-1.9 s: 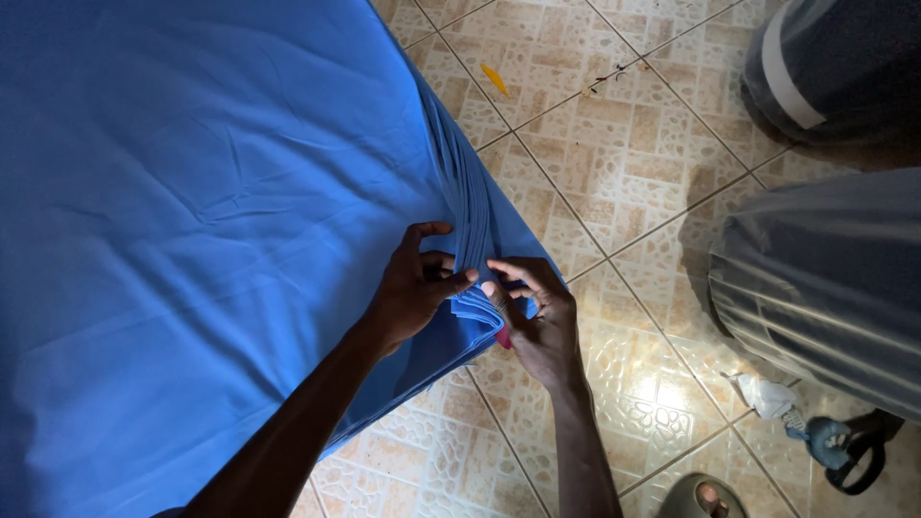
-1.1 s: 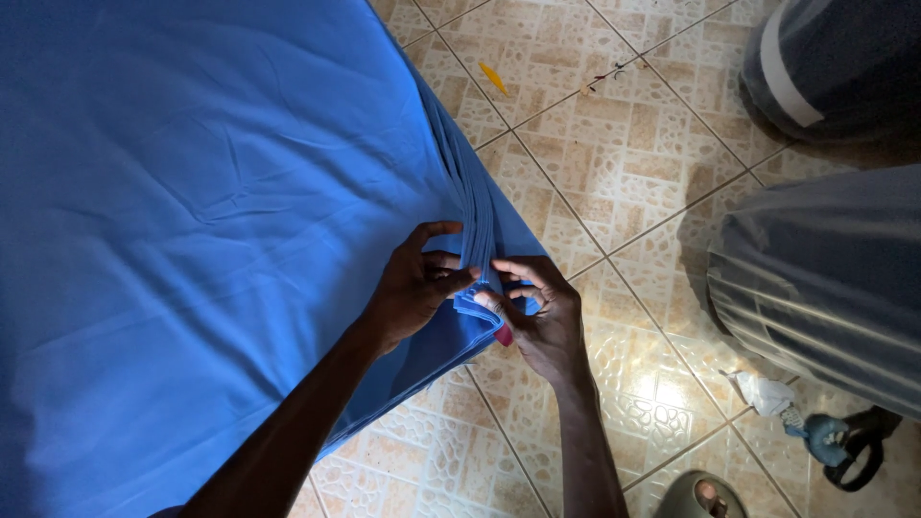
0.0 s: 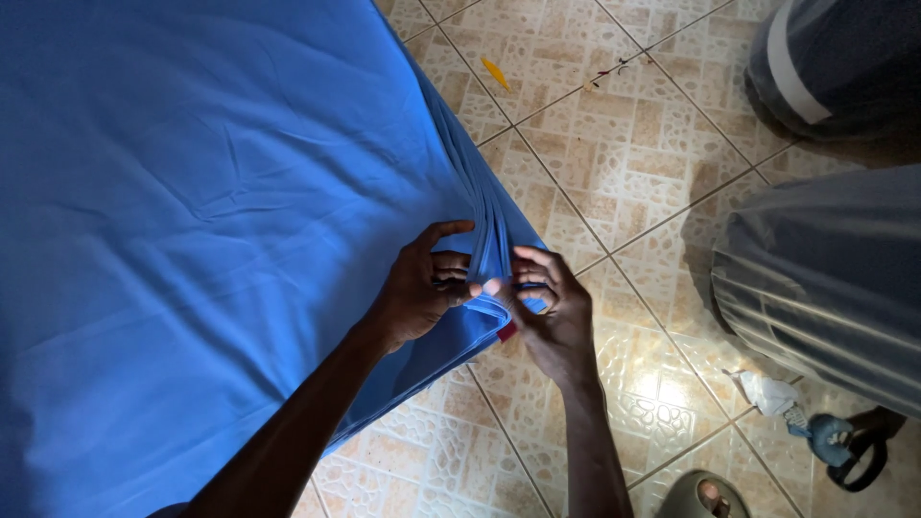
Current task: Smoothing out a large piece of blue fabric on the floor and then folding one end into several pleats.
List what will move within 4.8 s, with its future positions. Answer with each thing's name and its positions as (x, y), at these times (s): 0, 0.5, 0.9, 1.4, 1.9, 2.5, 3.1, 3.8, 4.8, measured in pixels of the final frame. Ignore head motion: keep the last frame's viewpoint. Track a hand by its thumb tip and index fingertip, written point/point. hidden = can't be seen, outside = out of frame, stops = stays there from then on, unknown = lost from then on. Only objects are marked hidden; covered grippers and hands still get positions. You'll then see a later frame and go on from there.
left hand: (479, 291)/(471, 229) (488, 290)/(477, 228) (487, 293)/(482, 231) (487, 265)/(478, 237) (489, 280)/(472, 241) (476, 282)/(470, 244) (480, 282)/(475, 242) (493, 273)/(485, 246) (491, 277)/(487, 246)
right hand: (496, 284)/(518, 247) (504, 275)/(503, 257) (504, 277)/(505, 255) (494, 280)/(499, 260) (502, 281)/(499, 264) (553, 283)/(553, 274) (533, 276)/(540, 277) (507, 276)/(507, 265) (489, 292)/(515, 270)

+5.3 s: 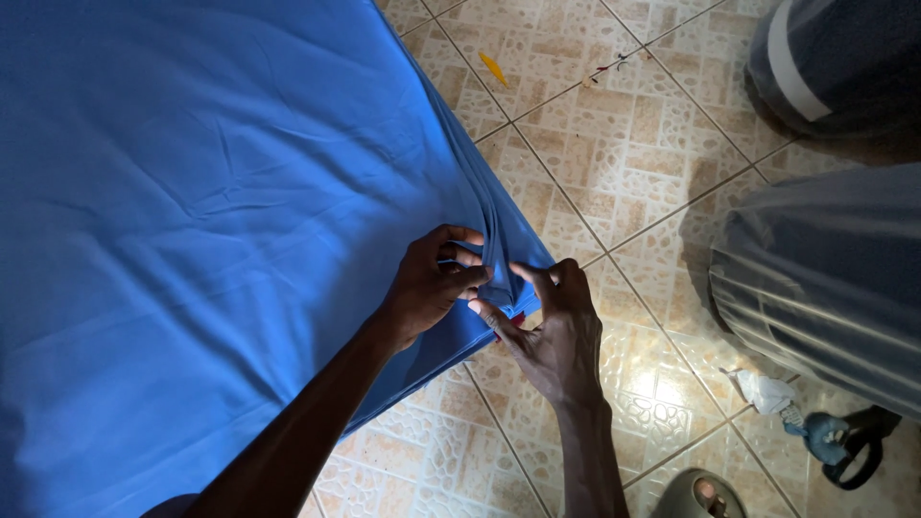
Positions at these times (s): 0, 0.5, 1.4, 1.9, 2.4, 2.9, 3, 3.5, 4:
left hand: (488, 272)/(482, 242) (495, 261)/(486, 239) (490, 276)/(489, 252) (493, 285)/(494, 260) (494, 295)/(496, 268) stops
right hand: (476, 304)/(515, 274) (539, 275)/(528, 295) (540, 286)/(541, 274) (539, 289)/(538, 275) (539, 291)/(538, 277) (541, 293)/(540, 279) (541, 293)/(540, 279) (541, 292)/(540, 278) (547, 277)/(546, 284)

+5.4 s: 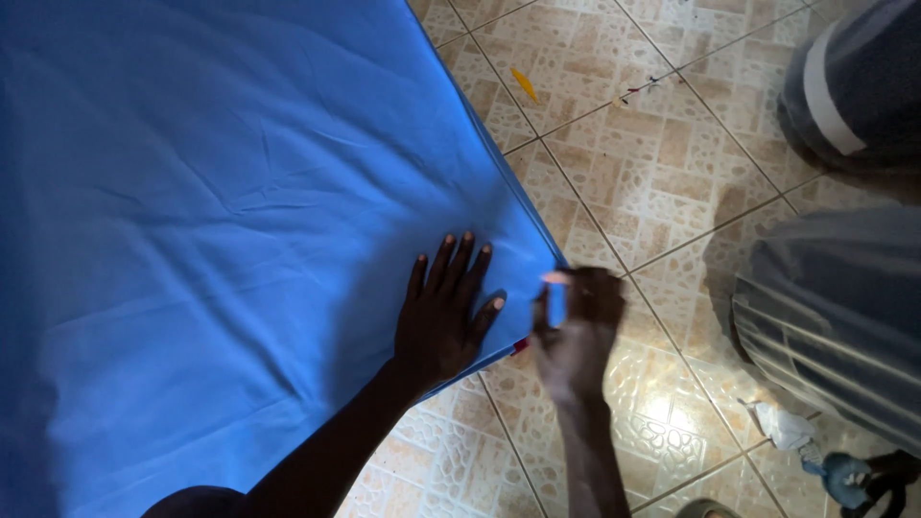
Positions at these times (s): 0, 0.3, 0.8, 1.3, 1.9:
large layered blue fabric: (247, 216) (236, 221) outside stops
left hand: (501, 304)/(489, 250) (497, 308)/(489, 256) (496, 296)/(485, 242) (428, 268)/(425, 241) outside
right hand: (538, 283)/(543, 271) (481, 262)/(497, 217) (496, 243)/(517, 197) (486, 197)/(495, 207) outside

